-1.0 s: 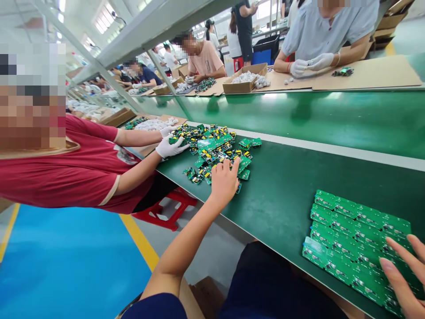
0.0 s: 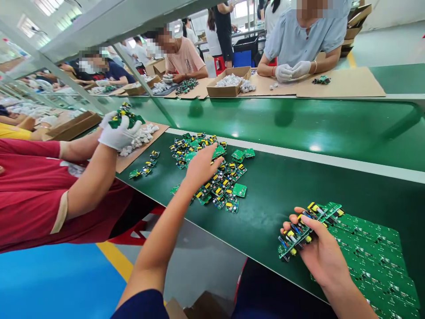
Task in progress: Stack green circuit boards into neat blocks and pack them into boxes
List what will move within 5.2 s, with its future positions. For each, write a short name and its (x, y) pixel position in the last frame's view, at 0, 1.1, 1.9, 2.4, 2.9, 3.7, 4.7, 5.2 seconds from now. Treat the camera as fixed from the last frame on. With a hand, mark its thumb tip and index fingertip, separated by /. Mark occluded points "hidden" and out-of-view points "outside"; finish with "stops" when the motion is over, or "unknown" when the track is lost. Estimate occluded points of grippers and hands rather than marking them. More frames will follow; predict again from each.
bunch of green circuit board strips: (309, 229) (306, 205) (309, 219) (314, 208) (314, 214) (307, 225) (293, 226) (277, 230)
left hand: (225, 163)/(221, 150) (296, 195)/(299, 188) (210, 145)/(205, 149) (271, 161)/(260, 156) (298, 214)/(305, 207) (219, 186)/(220, 180) (199, 197)/(198, 188) (255, 228)/(251, 219)
right hand: (301, 216)/(298, 212) (287, 205)/(290, 189) (309, 205)/(301, 197) (295, 206)/(307, 189) (314, 212)/(305, 196) (317, 212)/(300, 201) (300, 210)/(289, 204) (305, 222)/(284, 214)

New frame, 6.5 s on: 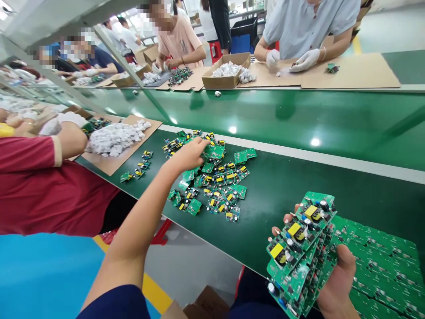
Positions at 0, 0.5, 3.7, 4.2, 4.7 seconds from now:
bunch of green circuit board strips: (303, 253) (307, 252) (290, 121) (292, 116) (341, 154)
left hand: (199, 155)/(211, 142) (208, 149)/(222, 144) unknown
right hand: (334, 229)/(297, 204) (343, 234)/(302, 210) (289, 113)/(296, 112) (289, 127)/(290, 126) (403, 257)/(377, 233)

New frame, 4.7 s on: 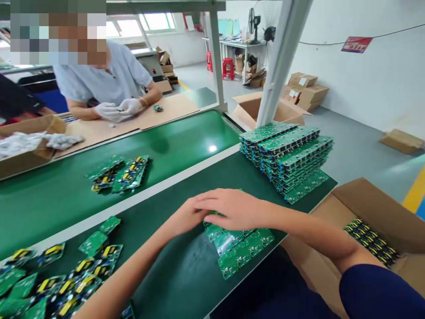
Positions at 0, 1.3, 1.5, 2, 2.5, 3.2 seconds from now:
stack of long green circuit board strips: (305, 157) (313, 166) (316, 166) (314, 163) (183, 200) outside
left hand: (217, 206)/(220, 199) (295, 166)/(302, 166) (298, 168)/(301, 168) unknown
right hand: (206, 213)/(195, 210) (332, 141)/(329, 148) (338, 143)/(333, 150) (347, 151)/(345, 154) (219, 166)/(223, 154) outside

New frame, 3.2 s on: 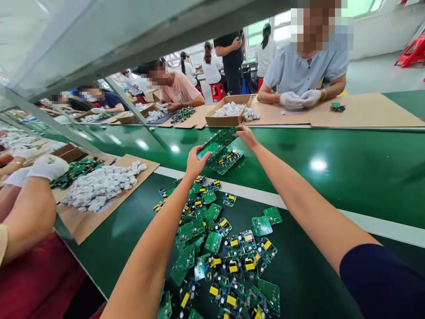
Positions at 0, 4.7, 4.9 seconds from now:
stack of long green circuit board strips: (218, 144) (149, 158) (149, 158)
pile of small loose circuit boards: (216, 253) (144, 293) outside
left hand: (209, 152)/(204, 148) (204, 265)/(184, 243) (247, 252)/(239, 226)

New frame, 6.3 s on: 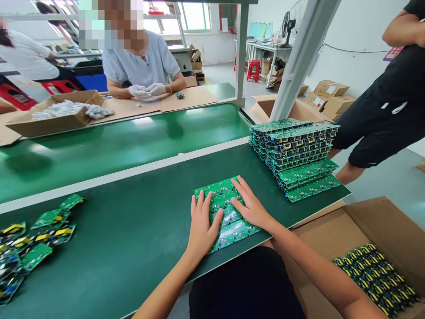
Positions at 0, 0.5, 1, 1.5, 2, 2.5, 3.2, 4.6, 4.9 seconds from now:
flat block of four green circuit board strips: (226, 213) (226, 212) (225, 214) (220, 204) (213, 195) (212, 193) (212, 194) (208, 195) (211, 197)
left hand: (219, 210)/(211, 193) (205, 206)/(195, 191) (206, 201)/(194, 186) (189, 229)/(171, 189) (184, 225)/(164, 187) (193, 245)/(170, 196) (193, 243)/(171, 195) (187, 242)/(167, 195) unknown
right hand: (231, 199)/(230, 179) (238, 190)/(233, 178) (236, 193)/(232, 179) (251, 191)/(246, 170) (246, 184)/(242, 163) (248, 193)/(246, 172) (248, 192)/(245, 171) (246, 189)/(246, 170) (246, 187)/(243, 170)

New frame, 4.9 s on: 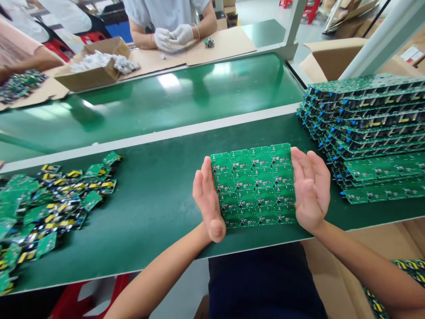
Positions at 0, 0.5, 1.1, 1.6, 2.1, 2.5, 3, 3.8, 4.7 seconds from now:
right hand: (306, 181)/(310, 156) (304, 178)/(308, 153) (303, 178)/(304, 151) (306, 177)/(304, 150) (305, 171)/(298, 145) (304, 172)/(297, 146) (297, 171)/(295, 143) (266, 176)/(264, 155) (287, 199)/(289, 199)

